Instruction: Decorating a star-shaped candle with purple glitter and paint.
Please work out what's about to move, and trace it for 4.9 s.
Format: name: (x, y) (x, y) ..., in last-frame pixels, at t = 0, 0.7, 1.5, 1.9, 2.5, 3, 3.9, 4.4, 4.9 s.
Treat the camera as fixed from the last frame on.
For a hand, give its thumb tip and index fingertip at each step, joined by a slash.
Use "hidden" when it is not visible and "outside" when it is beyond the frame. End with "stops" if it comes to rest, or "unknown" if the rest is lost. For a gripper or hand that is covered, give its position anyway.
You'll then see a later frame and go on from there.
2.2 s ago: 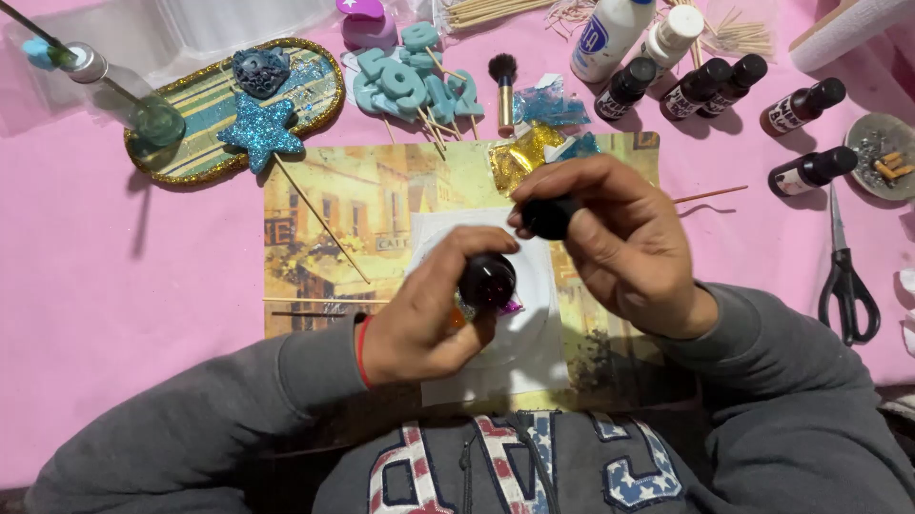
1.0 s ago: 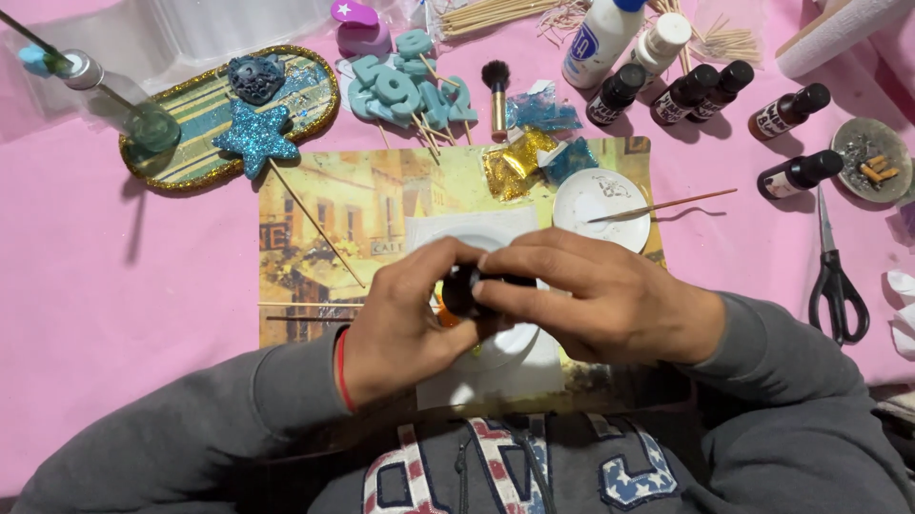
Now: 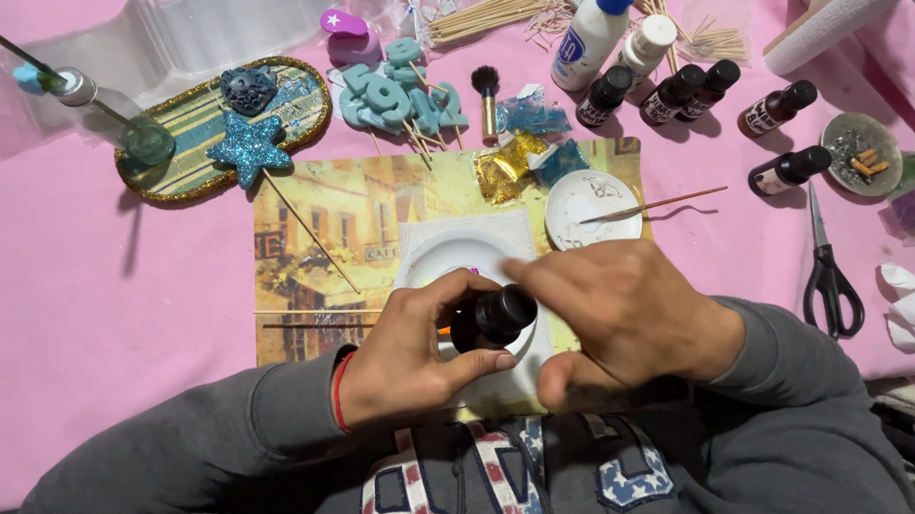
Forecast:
dark glitter bottle: (479, 323) (484, 372) (767, 89) (813, 30) (755, 81) (749, 97) stops
black bottle cap: (513, 307) (517, 364) hidden hidden (781, 57) (774, 76) stops
dark bottle with white label: (781, 174) (781, 174) (781, 174) (781, 174) (781, 174) (781, 174) (498, 348) (508, 434) (488, 419)
black bottle cap: (815, 158) (815, 158) (815, 158) (815, 158) (815, 158) (815, 158) (536, 337) (531, 431) (518, 401)
left hand: (501, 363)/(502, 313) (507, 411)/(513, 371) (526, 373)/(516, 278) (509, 354)/(517, 297) (508, 352)/(516, 299) (508, 353)/(516, 301) (508, 385)/(506, 346) (499, 464)/(516, 436) (503, 464)/(496, 435)
right hand: (532, 392)/(512, 265) (501, 378)/(540, 338) (745, 95)/(768, 67) outside/(851, 8) (785, 68)/(814, 50) (760, 145)/(797, 98) (497, 361)/(497, 324) (504, 463)/(548, 433) (537, 443)/(508, 423)

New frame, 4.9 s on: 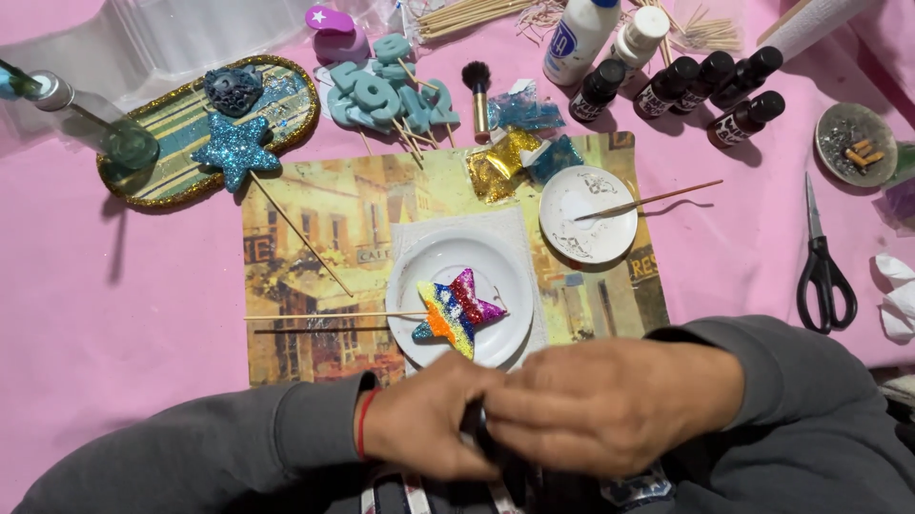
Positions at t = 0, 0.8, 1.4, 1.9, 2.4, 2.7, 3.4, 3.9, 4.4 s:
dark bottle with white label: (479, 425) (471, 345) (474, 344) (483, 381) (485, 376) (481, 342) (469, 309) (475, 298) (479, 381)
black bottle cap: (504, 409) (485, 349) (488, 353) (495, 369) (502, 385) (498, 347) (531, 295) (530, 298) (500, 393)
left hand: (497, 464)/(489, 435) (488, 374)/(512, 327) (481, 374)/(498, 342) (492, 418)/(485, 402) (491, 420)/(510, 390) (500, 386)/(506, 350) (509, 342)/(493, 290) (473, 312)/(488, 257) (495, 427)/(481, 403)
right hand: (530, 447)/(500, 427) (519, 370)/(472, 346) (480, 434)/(474, 323) (478, 391)/(516, 377) (512, 379)/(494, 356) (518, 302)/(486, 318) (546, 238)/(502, 283) (551, 263)/(510, 266) (511, 411)/(512, 374)

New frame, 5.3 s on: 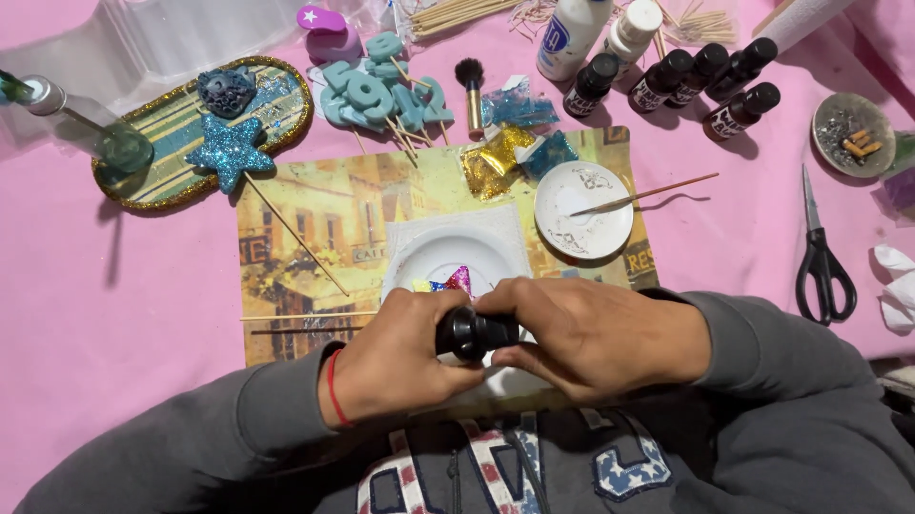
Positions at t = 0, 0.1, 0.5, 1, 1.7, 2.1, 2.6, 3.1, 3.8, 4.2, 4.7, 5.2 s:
dark bottle with white label: (457, 334) (458, 335) (455, 340) (418, 253) (455, 274) (447, 198) (460, 249) (455, 211) (512, 259) (790, 134) (751, 143) (751, 143)
black bottle cap: (496, 333) (492, 332) (481, 335) (458, 242) (481, 270) (481, 256) (482, 240) (490, 185) hidden hidden (781, 128) (781, 128)
left hand: (480, 368)/(470, 344) (496, 364)/(474, 343) (468, 379)/(471, 366) (425, 307)/(424, 292) (458, 321)/(446, 310) (461, 244)/(452, 239) (476, 289)/(468, 272) (463, 246)/(447, 233) (529, 357)/(497, 186) (387, 292)/(382, 231) (375, 271)/(371, 234) (372, 271)/(369, 237)
right hand: (508, 355)/(488, 302) (488, 361)/(478, 311) (486, 360)/(467, 306) (465, 242)/(455, 257) (494, 291)/(474, 257) (450, 140)/(472, 157) (491, 242)/(480, 224) (529, 211)/(523, 183) (546, 245)/(579, 251) (824, 92)/(840, 104) (813, 53)/(851, 88) (757, 44)/(761, 33)

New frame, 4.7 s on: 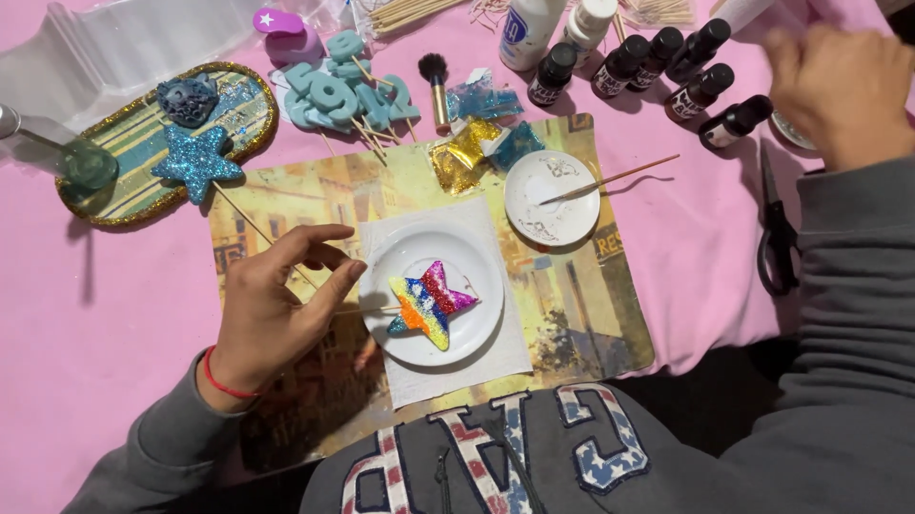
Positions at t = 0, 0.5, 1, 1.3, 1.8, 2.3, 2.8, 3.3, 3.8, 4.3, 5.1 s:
dark glitter bottle: (693, 54) (693, 54) (693, 58) (723, 11) (461, 374) (462, 397) (449, 357) (452, 344) (418, 275) (462, 286) (489, 243)
black bottle cap: (716, 31) hidden hidden hidden hidden (465, 393) (445, 349) (505, 304) (674, 225) (645, 220) (645, 220)
left hand: (354, 272)/(348, 235) (351, 272)/(346, 239) (350, 273)/(345, 240) (354, 275)/(349, 243) (487, 387)/(480, 369) (488, 438)/(502, 419) (482, 384)/(473, 366) (468, 379)/(462, 357) (430, 309)/(434, 245) (465, 307)/(491, 230) (377, 314)/(354, 302)
right hand: (784, 30)/(824, 63) (729, 24)/(733, 13) (715, 39)/(720, 30) outside (449, 339)/(497, 330) (500, 399)/(472, 373) (457, 367)/(460, 328) (498, 333)/(487, 293) (654, 236)/(684, 205) (539, 304)/(516, 235) (514, 271)/(484, 228)

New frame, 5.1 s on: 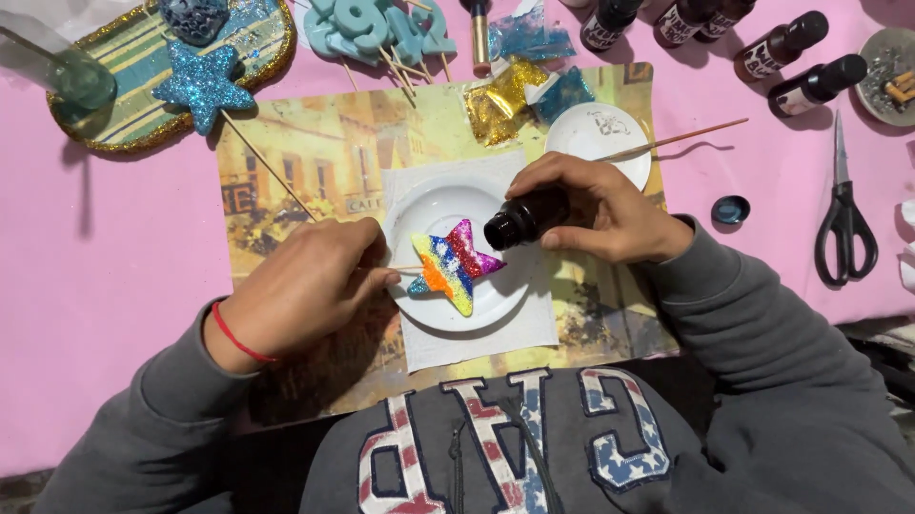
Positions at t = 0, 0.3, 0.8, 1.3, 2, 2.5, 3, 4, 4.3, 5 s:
dark glitter bottle: (530, 217) (534, 214) (552, 226) (547, 231) (537, 236) stops
rainbow glitter star candle on a stick: (452, 267) (451, 268) (446, 244) (448, 251) (444, 258) (443, 258) stops
left hand: (390, 279)/(366, 265) (376, 286)/(375, 258) (371, 253)/(364, 254) (348, 261)/(373, 252) (350, 257)/(374, 258) (349, 253)/(376, 259) stops
right hand: (544, 246)/(517, 196) (552, 244)/(525, 172) (551, 253)/(543, 181) (547, 252)/(531, 199) (541, 258)/(519, 218) (542, 256)/(522, 212) (540, 258)/(521, 214) (534, 255)/(514, 215) (535, 258)/(519, 206) (538, 252)/(517, 204)

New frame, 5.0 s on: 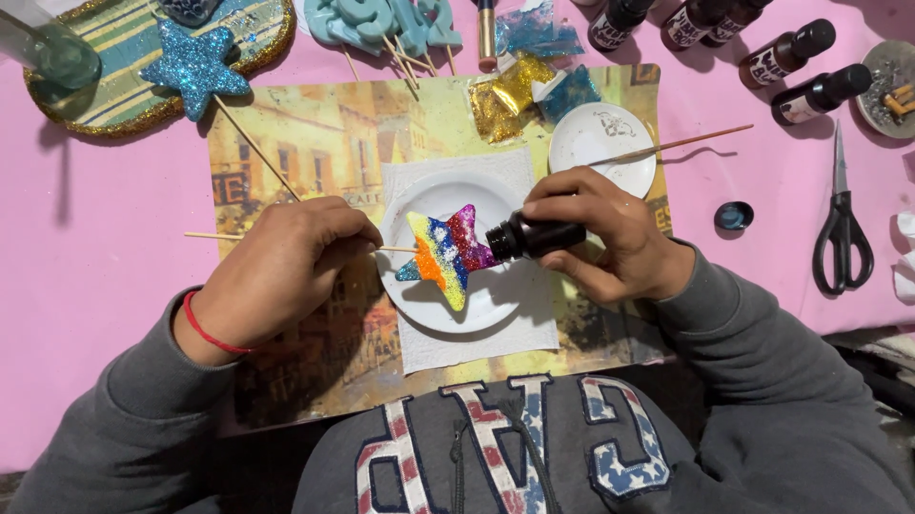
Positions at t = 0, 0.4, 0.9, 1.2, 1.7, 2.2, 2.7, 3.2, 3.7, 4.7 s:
rainbow glitter star candle on a stick: (445, 254) (441, 249) (440, 249) (440, 248) (442, 258) (443, 256) (445, 257) (451, 263) (451, 266) (455, 274)
left hand: (347, 245)/(372, 247) (351, 242)/(365, 247) (354, 240)/(360, 248) (340, 250)/(361, 239) (343, 263)/(366, 244) (347, 261)/(367, 244) (347, 258)/(367, 244) (365, 271)/(374, 250) stops
right hand: (541, 255)/(521, 205) (547, 255)/(529, 206) (550, 254)/(534, 208) (555, 253)/(539, 209) (550, 258)/(533, 214) (548, 262)/(532, 212) (545, 261)/(528, 215) (541, 257)/(530, 200) (535, 258)/(522, 209) (529, 249)/(519, 200)

